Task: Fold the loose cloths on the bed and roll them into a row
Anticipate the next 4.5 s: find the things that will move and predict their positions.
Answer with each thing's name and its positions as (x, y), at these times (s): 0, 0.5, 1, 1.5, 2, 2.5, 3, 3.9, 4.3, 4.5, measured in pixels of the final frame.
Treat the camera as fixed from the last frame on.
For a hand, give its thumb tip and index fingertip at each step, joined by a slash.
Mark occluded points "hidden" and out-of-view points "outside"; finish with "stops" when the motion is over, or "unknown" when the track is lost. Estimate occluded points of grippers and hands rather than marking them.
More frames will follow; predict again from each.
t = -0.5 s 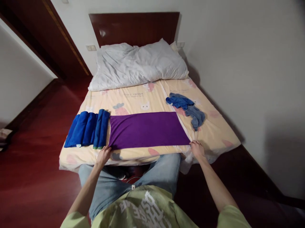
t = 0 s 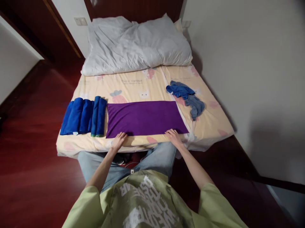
left hand: (124, 138)/(127, 136) (127, 140)/(128, 140) (134, 119)/(133, 113) (115, 102)/(115, 102) (125, 102)/(125, 103) (132, 103)/(133, 100) (134, 121)/(135, 116) (126, 142)/(125, 140) (148, 134)/(145, 133) (151, 133)/(146, 132)
right hand: (168, 134)/(164, 133) (166, 134)/(163, 133) (144, 115)/(143, 110) (170, 100)/(169, 99) (164, 100)/(165, 102) (155, 101)/(154, 98) (156, 118)/(153, 112) (175, 117)/(175, 113) (144, 102)/(143, 100) (142, 104)/(142, 103)

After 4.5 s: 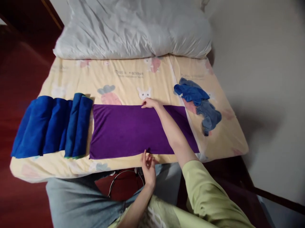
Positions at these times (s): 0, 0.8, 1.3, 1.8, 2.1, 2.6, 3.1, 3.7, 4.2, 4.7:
purple towel: (143, 131) (147, 130) (147, 128) (129, 140) (108, 147) (70, 169) (115, 137) (127, 89) (126, 98) (129, 139)
left hand: (153, 157)/(145, 151) (150, 152)/(146, 151) (142, 155)/(139, 151) outside unknown
right hand: (141, 109)/(142, 106) (142, 107)/(142, 104) (149, 98)/(150, 95) (223, 84)/(211, 68) (266, 93)/(253, 55) unknown

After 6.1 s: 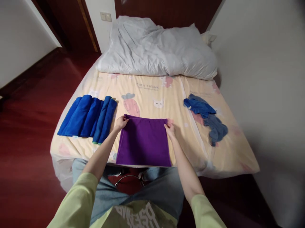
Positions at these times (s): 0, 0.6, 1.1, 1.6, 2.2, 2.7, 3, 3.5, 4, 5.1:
left hand: (128, 120)/(127, 117) (129, 119)/(130, 119) (122, 136)/(122, 136) (124, 125)/(123, 125) (128, 115)/(126, 115) (127, 113)/(126, 112) (127, 140)/(124, 134) (118, 152)/(116, 151) (117, 158)/(117, 154) (119, 154)/(116, 151)
right hand: (165, 125)/(166, 123) (168, 122)/(167, 120) (177, 143)/(177, 141) (171, 129)/(172, 129) (167, 119)/(167, 119) (166, 119)/(166, 118) (164, 146)/(166, 147) (169, 155)/(169, 156) (165, 162)/(168, 161) unknown

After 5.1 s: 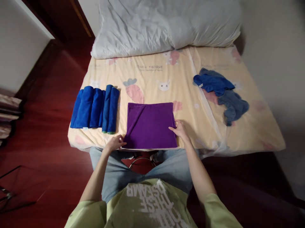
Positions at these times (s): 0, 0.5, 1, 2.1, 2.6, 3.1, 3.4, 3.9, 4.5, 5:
purple towel: (151, 126) (151, 126) (150, 124) (151, 110) (150, 110) (150, 111) (151, 111) stops
left hand: (128, 141)/(124, 138) (133, 108)/(134, 107) (133, 104)/(133, 103) (146, 102)/(146, 95) (136, 113)/(132, 106) (127, 124)/(126, 121) (126, 127)/(126, 124) (130, 128)/(129, 126) (136, 122)/(131, 114) (146, 120)/(144, 112)

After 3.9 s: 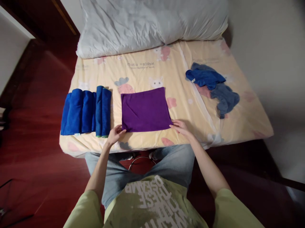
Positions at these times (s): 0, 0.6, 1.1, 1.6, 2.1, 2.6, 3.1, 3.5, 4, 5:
purple towel: (145, 111) (145, 113) (146, 113) (144, 113) (144, 113) (144, 114) (144, 117) stops
left hand: (125, 130)/(124, 128) (131, 124)/(125, 115) (141, 120)/(138, 112) (133, 125)/(133, 117) (130, 134)/(132, 124) (125, 136)/(131, 131) (123, 139)/(128, 137) (124, 117)/(125, 121) (122, 107)/(120, 108) (121, 98)/(119, 97)
right hand: (170, 126)/(171, 124) (164, 121)/(169, 112) (153, 119)/(155, 110) (160, 124)/(159, 115) (168, 132)/(159, 126) (170, 132)/(161, 127) (170, 133)/(162, 128) (149, 138)/(142, 135) (147, 138)/(142, 136) (159, 102)/(161, 102)

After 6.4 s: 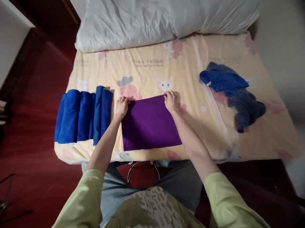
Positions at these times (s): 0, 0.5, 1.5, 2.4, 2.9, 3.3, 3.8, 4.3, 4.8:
left hand: (129, 102)/(130, 101) (147, 124)/(146, 115) (123, 145)/(126, 139) (121, 150)/(127, 145) (122, 140)/(122, 143) (123, 140)/(122, 143) (124, 144)/(127, 138) (128, 142)/(131, 134) (121, 149)/(128, 141)
right hand: (164, 95)/(163, 93) (148, 117)/(147, 108) (176, 137)/(173, 133) (178, 141)/(175, 138) (175, 131)/(175, 130) (175, 130)/(175, 130) (176, 135)/(172, 132) (173, 136)/(167, 130) (178, 142)/(171, 139)

